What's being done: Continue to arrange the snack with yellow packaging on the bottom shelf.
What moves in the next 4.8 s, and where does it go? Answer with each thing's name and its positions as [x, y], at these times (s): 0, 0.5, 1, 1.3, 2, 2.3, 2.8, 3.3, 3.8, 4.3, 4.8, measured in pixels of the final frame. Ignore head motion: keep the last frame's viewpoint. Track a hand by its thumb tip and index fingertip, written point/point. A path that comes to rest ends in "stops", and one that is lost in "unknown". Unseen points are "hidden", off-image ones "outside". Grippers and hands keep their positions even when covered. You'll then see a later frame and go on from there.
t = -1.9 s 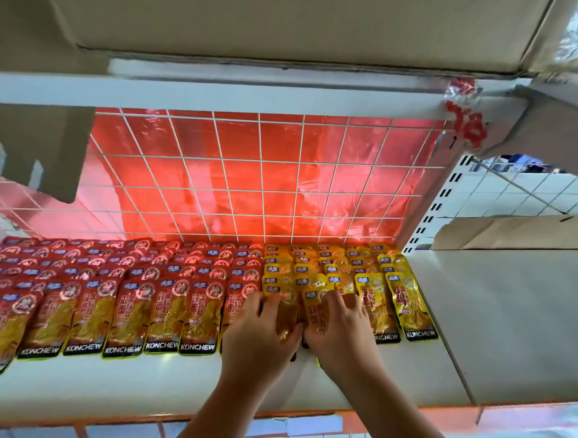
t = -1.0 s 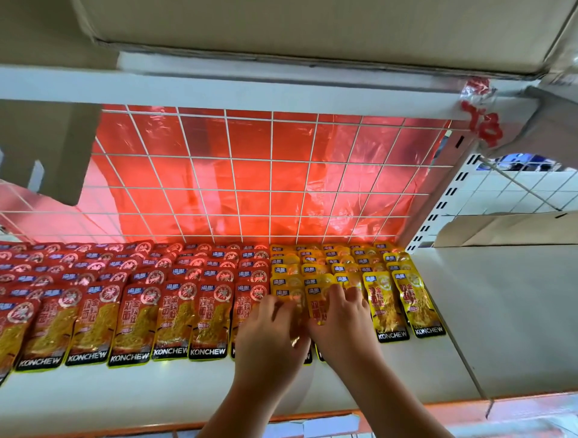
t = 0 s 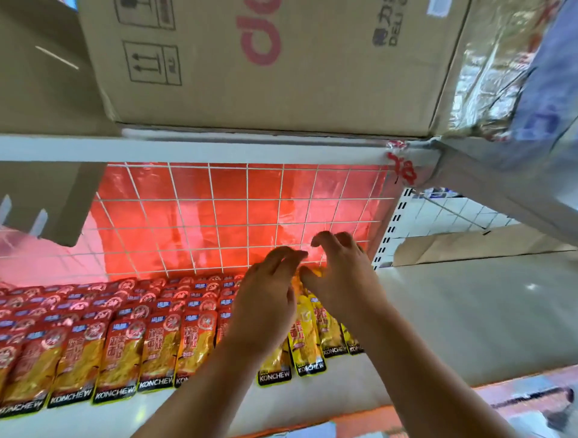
left hand: [280, 289]/[305, 253] [536, 170]/[556, 77] outside outside outside outside outside outside outside outside outside
right hand: [302, 271]/[311, 242] [528, 142]/[547, 60] outside unknown

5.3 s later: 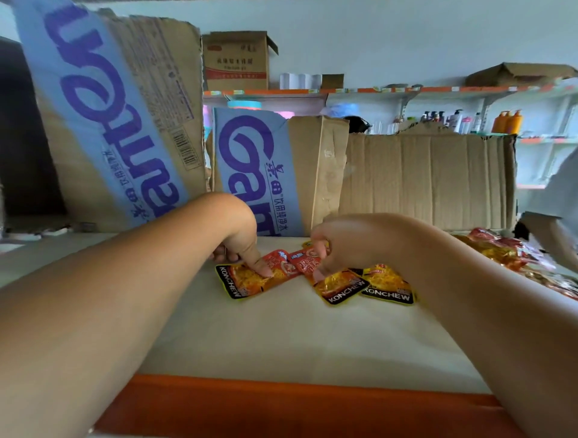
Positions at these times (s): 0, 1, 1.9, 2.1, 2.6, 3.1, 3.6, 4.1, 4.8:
red snack packet: [256, 275] [241, 276] outside outside hidden outside outside outside outside
red snack packet: [329, 275] [321, 280] outside outside outside outside outside outside outside
left hand: [274, 278]/[238, 266] [252, 291]/[251, 261] outside outside unknown
right hand: [311, 279]/[322, 260] [304, 300]/[308, 273] outside outside outside outside outside outside outside

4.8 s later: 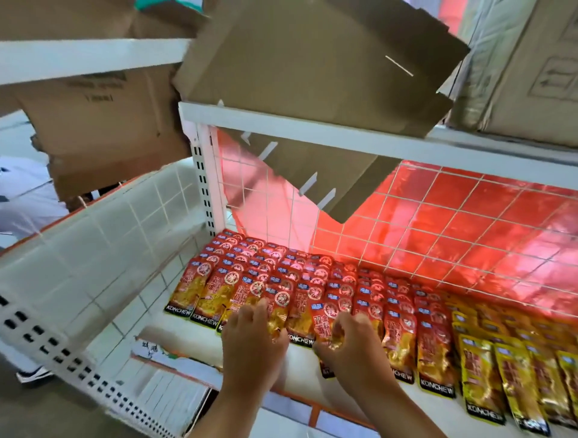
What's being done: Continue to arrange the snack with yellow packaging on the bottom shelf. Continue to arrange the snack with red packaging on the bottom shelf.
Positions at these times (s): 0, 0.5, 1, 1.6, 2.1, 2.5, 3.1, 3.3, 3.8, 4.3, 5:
red snack packet: [275, 307] [274, 310] [273, 310] [273, 307] [309, 325] hidden hidden hidden hidden hidden hidden
red snack packet: [327, 332] [303, 322] [302, 318] [302, 316] [338, 330] hidden hidden hidden hidden hidden hidden
left hand: [281, 343]/[266, 310] [281, 340]/[266, 314] [281, 339]/[269, 316] [279, 337]/[269, 316] [310, 296]/[302, 275] [528, 280]/[482, 227] unknown
right hand: [312, 342]/[335, 339] [288, 326]/[312, 320] [290, 321]/[310, 315] [295, 329]/[308, 317] [351, 298]/[361, 292] outside unknown

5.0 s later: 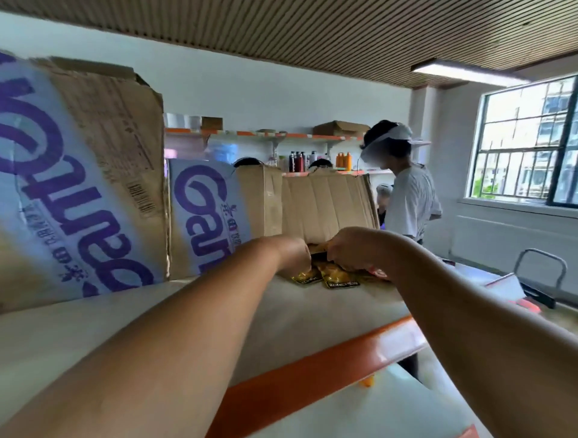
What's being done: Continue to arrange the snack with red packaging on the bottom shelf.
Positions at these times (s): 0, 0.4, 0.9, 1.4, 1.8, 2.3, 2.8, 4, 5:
yellow snack packet: [304, 275] [300, 281] [272, 285] [269, 283] [276, 260] [73, 276] hidden hidden outside
yellow snack packet: [337, 275] [337, 280] [331, 281] [329, 279] [317, 248] [154, 269] hidden hidden outside
left hand: [305, 263]/[304, 264] [302, 275]/[297, 279] [294, 287]/[285, 269] [292, 283]/[283, 269] [284, 265]/[276, 253] [84, 308]/[69, 274] unknown
right hand: [334, 257]/[334, 259] [316, 260]/[312, 267] [315, 287]/[312, 277] [312, 285]/[311, 267] [304, 258]/[303, 234] [149, 278]/[158, 242] unknown

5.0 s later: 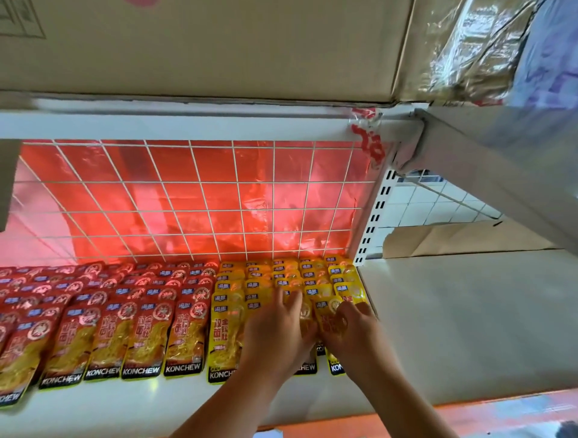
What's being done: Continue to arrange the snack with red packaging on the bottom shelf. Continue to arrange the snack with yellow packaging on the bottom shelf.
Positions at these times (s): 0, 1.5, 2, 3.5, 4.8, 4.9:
yellow snack packet: [304, 325] [289, 347] [289, 347] hidden hidden hidden
yellow snack packet: [332, 327] [323, 344] [323, 344] hidden hidden hidden
left hand: [319, 315]/[299, 288] [293, 306]/[289, 277] [336, 150]/[358, 106] outside outside outside
right hand: [317, 328]/[332, 315] [301, 285]/[313, 265] [349, 131]/[361, 81] unknown

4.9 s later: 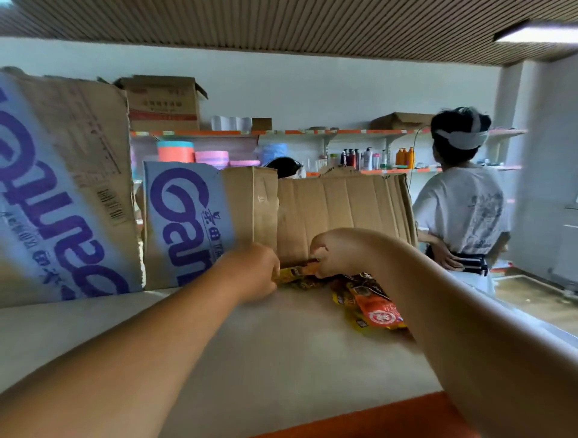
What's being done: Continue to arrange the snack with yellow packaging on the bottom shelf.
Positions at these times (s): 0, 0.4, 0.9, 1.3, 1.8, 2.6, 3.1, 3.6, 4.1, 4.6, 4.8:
red snack packet: hidden [306, 272] [299, 270] [296, 273] [264, 267] [201, 301] [203, 304] [203, 304] [208, 305] [90, 261] outside
yellow snack packet: [289, 275] [284, 280] [249, 308] [227, 317] [227, 317] [273, 326] [283, 314] [279, 313] [283, 306] [184, 253] outside
left hand: [274, 281]/[278, 281] [265, 286]/[263, 291] [238, 291]/[246, 292] [266, 256]/[277, 272] [283, 259]/[281, 259] [212, 306]/[195, 292] [221, 313]/[204, 291] [222, 314]/[206, 293] [226, 313]/[213, 298] [85, 299]/[82, 266] outside
right hand: [316, 273]/[311, 255] [312, 281]/[304, 268] [304, 256]/[293, 260] [309, 256]/[294, 260] [288, 247]/[274, 250] [238, 319]/[261, 311] [264, 321]/[254, 303] [264, 311]/[284, 302] [278, 316]/[279, 301] [190, 270]/[190, 247] outside

